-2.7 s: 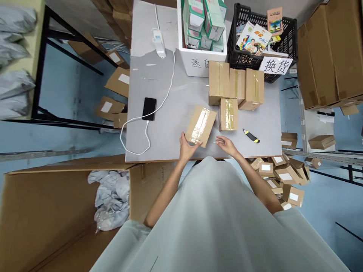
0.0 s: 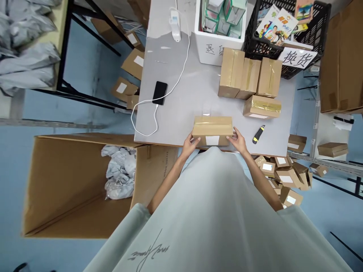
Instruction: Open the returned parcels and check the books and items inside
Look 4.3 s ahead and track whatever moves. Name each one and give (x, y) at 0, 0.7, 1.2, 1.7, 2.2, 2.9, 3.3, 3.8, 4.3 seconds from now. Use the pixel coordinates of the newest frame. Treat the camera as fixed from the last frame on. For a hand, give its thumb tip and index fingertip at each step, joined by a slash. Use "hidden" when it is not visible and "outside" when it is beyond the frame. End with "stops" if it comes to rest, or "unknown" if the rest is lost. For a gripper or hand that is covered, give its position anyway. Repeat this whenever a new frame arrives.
small taped cardboard box: (213, 130) (216, 122) (215, 125) (214, 125) (216, 124) (217, 126) (217, 128) (217, 126) (233, 128)
left hand: (201, 139)/(197, 130) (205, 135)/(201, 126) (198, 132)/(197, 124) (201, 133)/(197, 123) (200, 136)/(200, 131) (204, 137)/(201, 128) (198, 130)/(197, 126) (200, 123)/(200, 123) (214, 126)/(214, 125)
right hand: (226, 136)/(231, 127) (230, 129)/(230, 128) (230, 131)/(232, 126) (233, 129)/(233, 126) (229, 136)/(230, 131) (231, 137)/(230, 131) (233, 131)/(232, 132) (233, 123)/(232, 130) (252, 125)/(249, 132)

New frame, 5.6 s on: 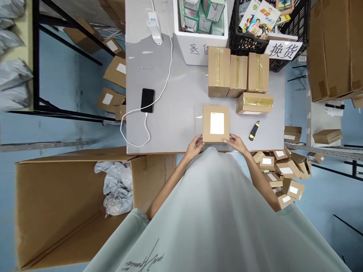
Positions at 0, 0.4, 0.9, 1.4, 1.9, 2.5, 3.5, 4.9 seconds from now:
small taped cardboard box: (216, 124) (214, 127) (209, 124) (209, 128) (218, 132) (217, 129) (212, 129) (212, 129)
yellow and black utility knife: (254, 131) (254, 131) (254, 131) (254, 131) (254, 128) (238, 133) (198, 131) hidden
left hand: (204, 143)/(202, 135) (205, 143)/(203, 134) (200, 133)/(196, 127) (193, 119)/(192, 116) (201, 137)/(198, 139) (197, 135)/(196, 136) (197, 137)/(196, 139) (211, 137)/(209, 130)
right hand: (223, 141)/(223, 133) (221, 141)/(222, 136) (208, 147)/(206, 142) (216, 146)/(213, 143) (250, 130)/(255, 126) (238, 133)/(238, 128) (203, 132)/(205, 131) unknown

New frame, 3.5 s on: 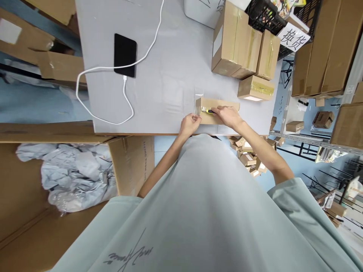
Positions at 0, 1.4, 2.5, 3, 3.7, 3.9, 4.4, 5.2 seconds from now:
yellow and black utility knife: (212, 111) hidden (243, 122) (244, 122) (243, 121) (244, 121) (244, 123) (244, 129)
left hand: (200, 118)/(199, 119) (217, 119)/(215, 112) (222, 121)/(222, 116) (220, 114)/(222, 104) (224, 114)/(220, 105) (224, 114)/(220, 105) (225, 114)/(220, 105) (226, 121)/(223, 117)

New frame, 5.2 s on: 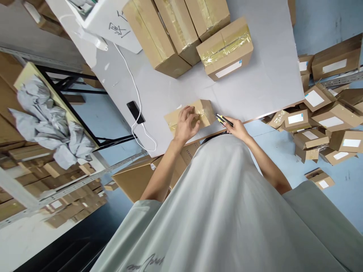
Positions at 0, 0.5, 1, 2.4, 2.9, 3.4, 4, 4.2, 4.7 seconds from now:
small taped cardboard box: (189, 118) (188, 116) (187, 116) (187, 122) (182, 118) (171, 123) (178, 119) stops
yellow and black utility knife: (225, 121) (216, 120) (215, 116) (213, 127) (183, 119) (144, 108) (205, 119) (203, 117) (201, 115)
left hand: (200, 121)/(198, 116) (203, 122)/(199, 113) (207, 124)/(198, 113) (177, 115)/(175, 107) (171, 126)/(172, 129) (185, 128)/(193, 134) (189, 117)/(186, 104) (187, 114)/(186, 104) (187, 114)/(185, 105)
right hand: (222, 122)/(220, 117) (215, 122)/(213, 116) (213, 117)/(213, 112) (207, 122)/(215, 122) unknown

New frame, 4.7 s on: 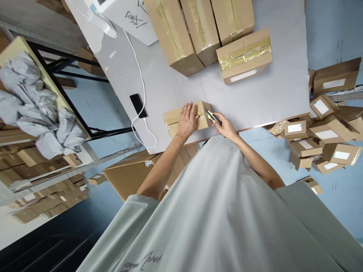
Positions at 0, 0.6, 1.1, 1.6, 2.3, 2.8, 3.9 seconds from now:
small taped cardboard box: (188, 119) (188, 121) (188, 120) (187, 122) (187, 123) (187, 120) (194, 113)
yellow and black utility knife: (214, 118) (214, 119) (221, 125) (220, 125) (217, 130) (247, 106) (251, 112)
left hand: (197, 115)/(195, 105) (199, 116)/(197, 107) (189, 111)/(194, 107) (207, 130)/(204, 116) (205, 131)/(204, 124) (189, 132)/(187, 124) (190, 137)/(191, 137)
right hand: (211, 119)/(211, 114) (211, 122)/(210, 118) (218, 127)/(217, 121) (217, 127)/(216, 121) (218, 134)/(213, 128) (250, 112)/(249, 104) (212, 88)/(216, 87)

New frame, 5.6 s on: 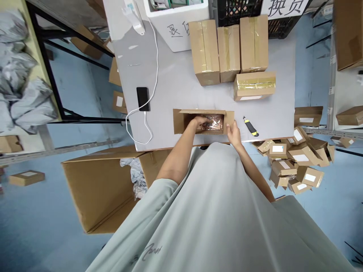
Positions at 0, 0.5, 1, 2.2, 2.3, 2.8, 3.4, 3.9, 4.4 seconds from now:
small taped cardboard box: (204, 122) (205, 125) (206, 124) (204, 120) (207, 120) (204, 121) (204, 119) (209, 126) (249, 140)
colorful item in clear plastic bag: (211, 122) (208, 121) (204, 120) (171, 122) stops
right hand: (226, 122)/(227, 122) (228, 122)/(228, 121) (227, 122)/(229, 121) (226, 127)/(230, 122) (224, 120)/(234, 110) (218, 103)/(221, 103) (221, 122)/(223, 116) (228, 131)/(230, 127) (264, 154)/(266, 150)

